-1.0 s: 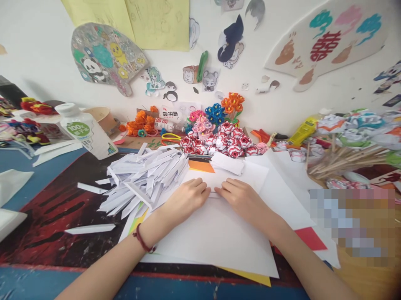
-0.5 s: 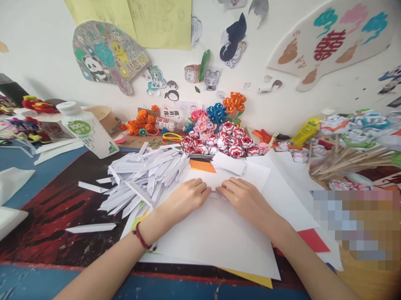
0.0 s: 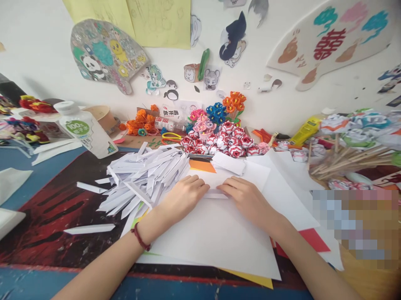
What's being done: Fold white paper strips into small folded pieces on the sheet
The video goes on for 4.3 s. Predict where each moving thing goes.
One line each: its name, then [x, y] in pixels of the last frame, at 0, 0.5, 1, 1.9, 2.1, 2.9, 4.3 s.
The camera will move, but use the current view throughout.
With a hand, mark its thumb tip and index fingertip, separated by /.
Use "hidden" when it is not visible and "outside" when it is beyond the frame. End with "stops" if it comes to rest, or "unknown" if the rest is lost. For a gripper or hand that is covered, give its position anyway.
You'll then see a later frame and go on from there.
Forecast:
left hand: [206, 194]/[206, 192] [205, 191]/[207, 190] [204, 193]/[207, 193] [206, 196]/[202, 200] [203, 198]/[201, 201] [211, 193]/[205, 193] [205, 193]/[203, 195]
right hand: [228, 190]/[220, 192] [227, 188]/[223, 193] [226, 191]/[220, 193] [224, 194]/[224, 202] [224, 196]/[225, 203] [224, 193]/[219, 194] [222, 191]/[218, 194]

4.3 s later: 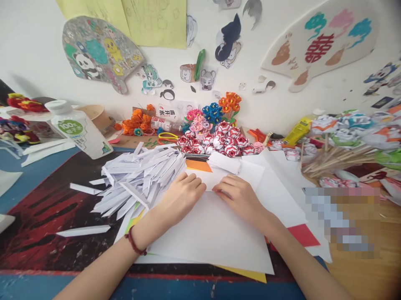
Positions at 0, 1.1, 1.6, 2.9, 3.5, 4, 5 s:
white paper strip: [209, 188] [211, 187] [211, 192] [212, 191] [213, 195] [212, 191] [168, 147]
left hand: [201, 192]/[199, 194] [200, 192]/[199, 198] [198, 196]/[198, 203] [207, 195]/[204, 199] [209, 197]/[206, 204] [207, 191]/[205, 195] [176, 165]/[180, 152]
right hand: [218, 190]/[214, 192] [220, 189]/[219, 194] [221, 195]/[222, 200] [218, 193]/[220, 198] [222, 195]/[219, 200] [225, 190]/[217, 193] [236, 172]/[232, 167]

